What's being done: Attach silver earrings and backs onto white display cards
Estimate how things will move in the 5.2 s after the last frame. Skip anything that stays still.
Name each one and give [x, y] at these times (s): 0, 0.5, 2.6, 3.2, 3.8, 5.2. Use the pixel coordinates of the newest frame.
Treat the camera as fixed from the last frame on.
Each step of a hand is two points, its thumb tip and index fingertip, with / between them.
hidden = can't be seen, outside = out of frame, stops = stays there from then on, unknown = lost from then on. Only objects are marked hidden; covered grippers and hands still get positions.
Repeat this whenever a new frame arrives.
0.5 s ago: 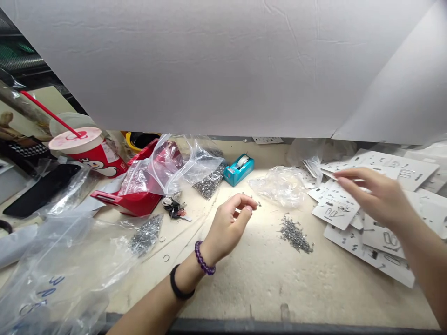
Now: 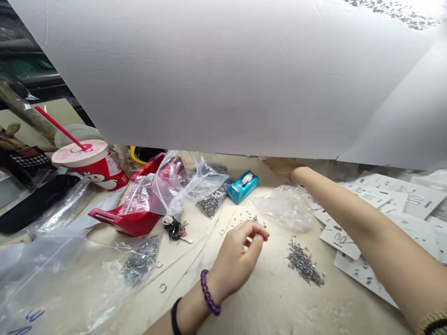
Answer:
white earring display card: hidden hidden hidden hidden [426, 212] [403, 204]
left hand: [261, 236]/[269, 240] [263, 239]/[271, 243] [273, 248]/[279, 253] [277, 251]/[281, 254] [278, 250]/[280, 252] [282, 254]/[282, 255]
right hand: [270, 167]/[264, 163] [285, 180]/[276, 174] unknown

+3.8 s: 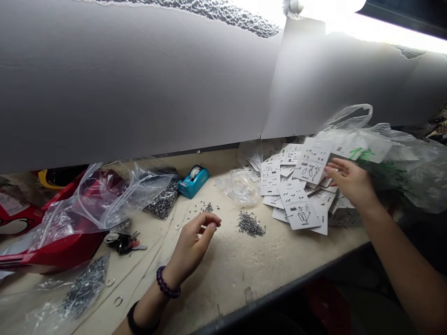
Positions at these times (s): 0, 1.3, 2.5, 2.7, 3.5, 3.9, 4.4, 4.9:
white earring display card: hidden [346, 201] [307, 242] [224, 221] [204, 217] [194, 215] [195, 225] [208, 233]
white earring display card: [312, 162] [300, 161] stops
small silver earring piece: hidden hidden hidden hidden hidden [217, 203] [213, 210] [214, 213]
left hand: [216, 222]/[220, 224] [220, 224]/[223, 226] [226, 237]/[237, 232] [219, 229]/[225, 222] unknown
right hand: [326, 167]/[333, 159] [348, 193]/[341, 189] [316, 223]/[314, 213] [219, 176]/[208, 180] [191, 214]/[191, 215] [218, 206]/[220, 209] [221, 212]/[216, 211] [218, 214]/[216, 215]

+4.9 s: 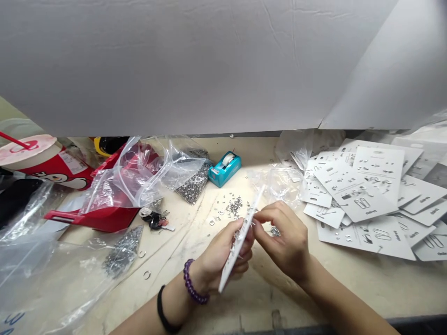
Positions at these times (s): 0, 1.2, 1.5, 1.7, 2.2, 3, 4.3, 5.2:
white earring display card: [241, 239] [257, 233] [258, 233] [254, 230] [255, 225] [257, 227] [245, 215] [247, 265]
left hand: [246, 218]/[246, 240] [240, 215]/[240, 232] [241, 216]/[238, 234] [239, 214]/[236, 231] [241, 215]/[232, 236] [242, 219]/[233, 239] [235, 208]/[237, 219] [224, 208]/[231, 214]
right hand: [257, 220]/[255, 222] [256, 230]/[253, 228] [256, 225]/[252, 221] [255, 222]/[250, 218] [258, 220]/[248, 211] [260, 222]/[250, 213] [267, 197]/[247, 203] [246, 228]/[247, 225]

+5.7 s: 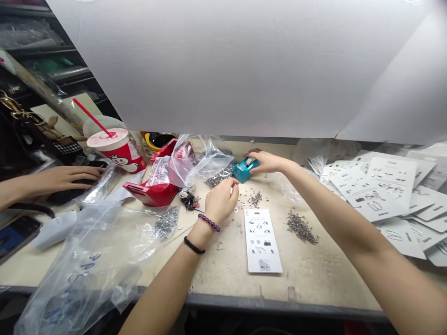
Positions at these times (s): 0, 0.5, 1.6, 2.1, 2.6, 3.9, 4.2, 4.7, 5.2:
white earring display card: [262, 240] [262, 240] [262, 240] [262, 240] [262, 240] [262, 240] [262, 239] [270, 208] [272, 195]
teal tape dispenser: [246, 169] [253, 168] [257, 174] [257, 175] [257, 175] [260, 172] stops
strip of clear tape: hidden hidden [247, 169] [246, 169] [241, 175] [269, 239] [267, 246] hidden hidden
left hand: [237, 186]/[239, 185] [247, 166]/[247, 167] [249, 172]/[236, 174] [248, 170]/[246, 167] [244, 178]/[239, 172] [265, 236]/[267, 228] [258, 250]/[247, 236] [277, 223]/[265, 212] [280, 209]/[270, 197]
right hand: [252, 169]/[244, 157] [261, 173]/[252, 162] [270, 178]/[262, 166] [270, 178]/[260, 164] [270, 178]/[261, 165] [274, 238]/[278, 249] [276, 243]/[280, 253] [286, 222]/[286, 230] [278, 207]/[278, 216]

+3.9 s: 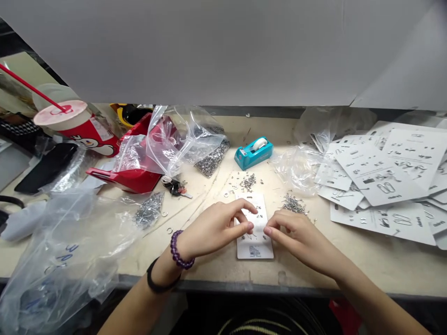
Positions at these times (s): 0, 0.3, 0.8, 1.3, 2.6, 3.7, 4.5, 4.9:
white earring display card: [254, 226] [254, 225] [263, 193] [266, 178] [265, 179] [260, 177] [254, 187] [254, 186]
left hand: [254, 226]/[257, 216] [246, 240]/[236, 224] [269, 212]/[256, 199] [273, 195]/[263, 181] [267, 198]/[261, 184] [260, 187]/[253, 180] [263, 198]/[261, 195] [265, 196]/[262, 190]
right hand: [265, 227]/[269, 238] [267, 232]/[271, 241] [278, 211]/[278, 219] [271, 193]/[271, 201] [263, 193]/[268, 202] [272, 190]/[281, 201] [272, 194]/[279, 206] [262, 194]/[270, 202]

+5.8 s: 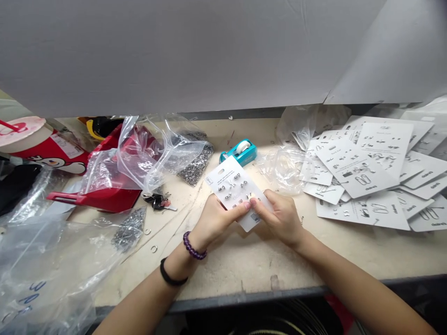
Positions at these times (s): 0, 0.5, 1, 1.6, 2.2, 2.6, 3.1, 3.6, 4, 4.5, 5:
white earring display card: [239, 193] [200, 166] [239, 213] stops
strip of clear tape: hidden hidden hidden hidden [220, 159] [219, 161] [218, 161] [228, 169] [236, 176] [247, 185] [248, 192]
left hand: [252, 204]/[250, 194] [210, 174]/[212, 167] [225, 163]/[226, 159] [232, 148]/[224, 162] [223, 159]/[212, 171] [221, 160]/[215, 166] [219, 157]/[216, 168] [218, 165]/[217, 170] [229, 167]/[229, 176] [242, 178]/[244, 178] [242, 187]/[239, 184]
right hand: [253, 200]/[269, 214] [254, 177]/[253, 161] [242, 169]/[234, 135] [245, 166]/[235, 135] [244, 166]/[236, 136] [245, 166]/[235, 136] [244, 166]/[235, 136] [244, 166]/[236, 139] [246, 152]/[239, 145] [266, 185]/[266, 188] [258, 192]/[259, 196]

